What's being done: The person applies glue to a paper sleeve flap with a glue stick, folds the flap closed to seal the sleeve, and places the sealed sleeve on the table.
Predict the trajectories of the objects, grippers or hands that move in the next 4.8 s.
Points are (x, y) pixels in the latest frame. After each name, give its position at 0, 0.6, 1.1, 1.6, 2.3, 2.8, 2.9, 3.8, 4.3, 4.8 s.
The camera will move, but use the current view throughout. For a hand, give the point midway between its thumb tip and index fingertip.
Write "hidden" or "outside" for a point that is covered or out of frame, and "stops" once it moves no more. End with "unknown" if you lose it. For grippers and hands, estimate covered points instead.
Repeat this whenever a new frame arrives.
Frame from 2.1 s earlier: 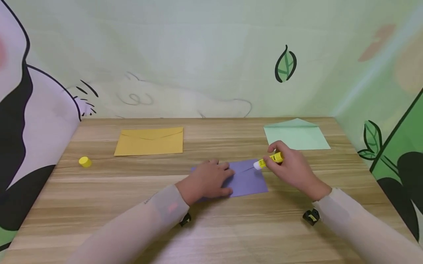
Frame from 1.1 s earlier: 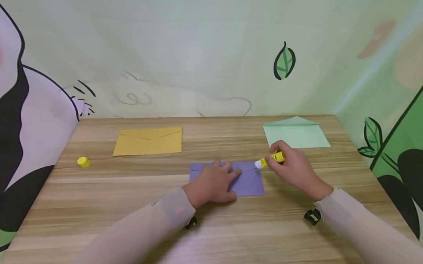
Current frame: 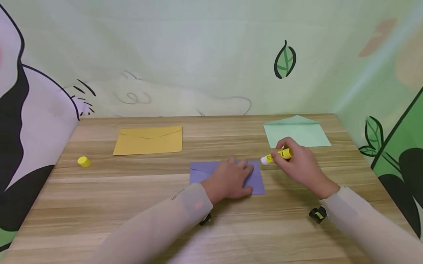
purple envelope: (227, 178) (227, 179) (227, 178) (227, 178) (227, 178) (226, 178) (227, 178) (223, 167) (220, 151) (219, 142)
left hand: (246, 174) (245, 175) (224, 176) (205, 179) (207, 179) (206, 179) (205, 180) (202, 174) (199, 160) (198, 149)

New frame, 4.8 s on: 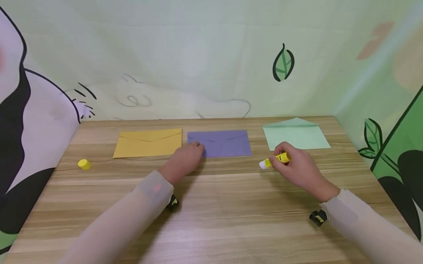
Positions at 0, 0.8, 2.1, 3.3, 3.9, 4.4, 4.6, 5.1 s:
mint green envelope: (296, 136) (296, 136) (296, 136) (296, 136) (297, 136) (293, 139) (291, 140) (293, 146)
yellow glue stick: (274, 161) (274, 161) (277, 162) (286, 172) stops
left hand: (198, 151) (199, 147) (202, 147) (261, 154) (265, 155) (264, 156) (262, 157) (261, 165)
right hand: (266, 156) (266, 156) (268, 157) (277, 164) stops

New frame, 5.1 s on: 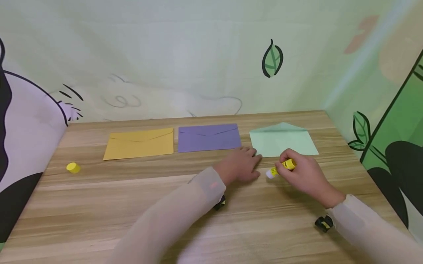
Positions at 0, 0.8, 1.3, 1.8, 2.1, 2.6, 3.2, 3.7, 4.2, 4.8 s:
mint green envelope: (284, 142) (279, 162) (268, 173) (249, 181) (239, 184) (225, 187) (225, 187) (224, 186) stops
yellow glue stick: (281, 169) (282, 168) (279, 170) (276, 172) (275, 174) (272, 175) (271, 175) (271, 176) (263, 174) (235, 169)
left hand: (254, 161) (249, 185) (238, 197) (217, 208) (203, 209) (189, 210) (193, 187) (192, 185) (192, 182) (192, 181)
right hand: (271, 162) (272, 162) (269, 164) (265, 166) (265, 168) (262, 168) (262, 168) (261, 169) (254, 168) (227, 166)

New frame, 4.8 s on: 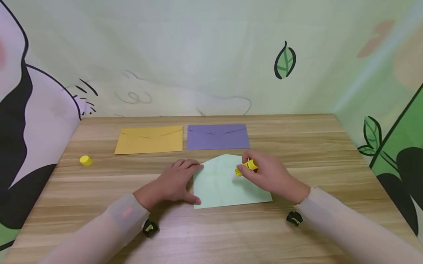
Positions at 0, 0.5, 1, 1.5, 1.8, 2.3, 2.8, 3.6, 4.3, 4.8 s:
yellow glue stick: (244, 169) (213, 169) (202, 170) (201, 165) (208, 164) (210, 164) (222, 164) (240, 163) (257, 160) (265, 161)
right hand: (237, 165) (207, 166) (195, 166) (196, 164) (202, 164) (207, 163) (218, 163) (234, 163) (250, 160) (257, 161)

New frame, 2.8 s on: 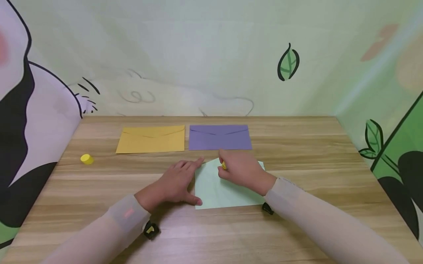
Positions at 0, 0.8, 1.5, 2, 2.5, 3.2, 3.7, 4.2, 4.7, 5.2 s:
yellow glue stick: (224, 165) (243, 164) (259, 161) (267, 162) (258, 163) (232, 164) (215, 165) (203, 168) (213, 167) (236, 166)
right hand: (220, 164) (236, 164) (252, 162) (259, 162) (249, 163) (226, 163) (210, 164) (200, 167) (211, 166) (230, 165)

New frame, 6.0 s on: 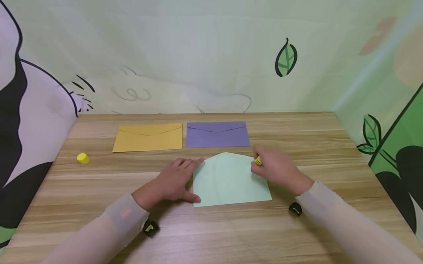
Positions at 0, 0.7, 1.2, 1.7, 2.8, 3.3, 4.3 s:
yellow glue stick: (258, 161) (268, 159) (269, 162) (270, 164) (280, 157) stops
left hand: (200, 175) (200, 175) (200, 176) (199, 174) (198, 178) (201, 178) (210, 180)
right hand: (250, 160) (259, 159) (260, 160) (261, 155) (272, 151) stops

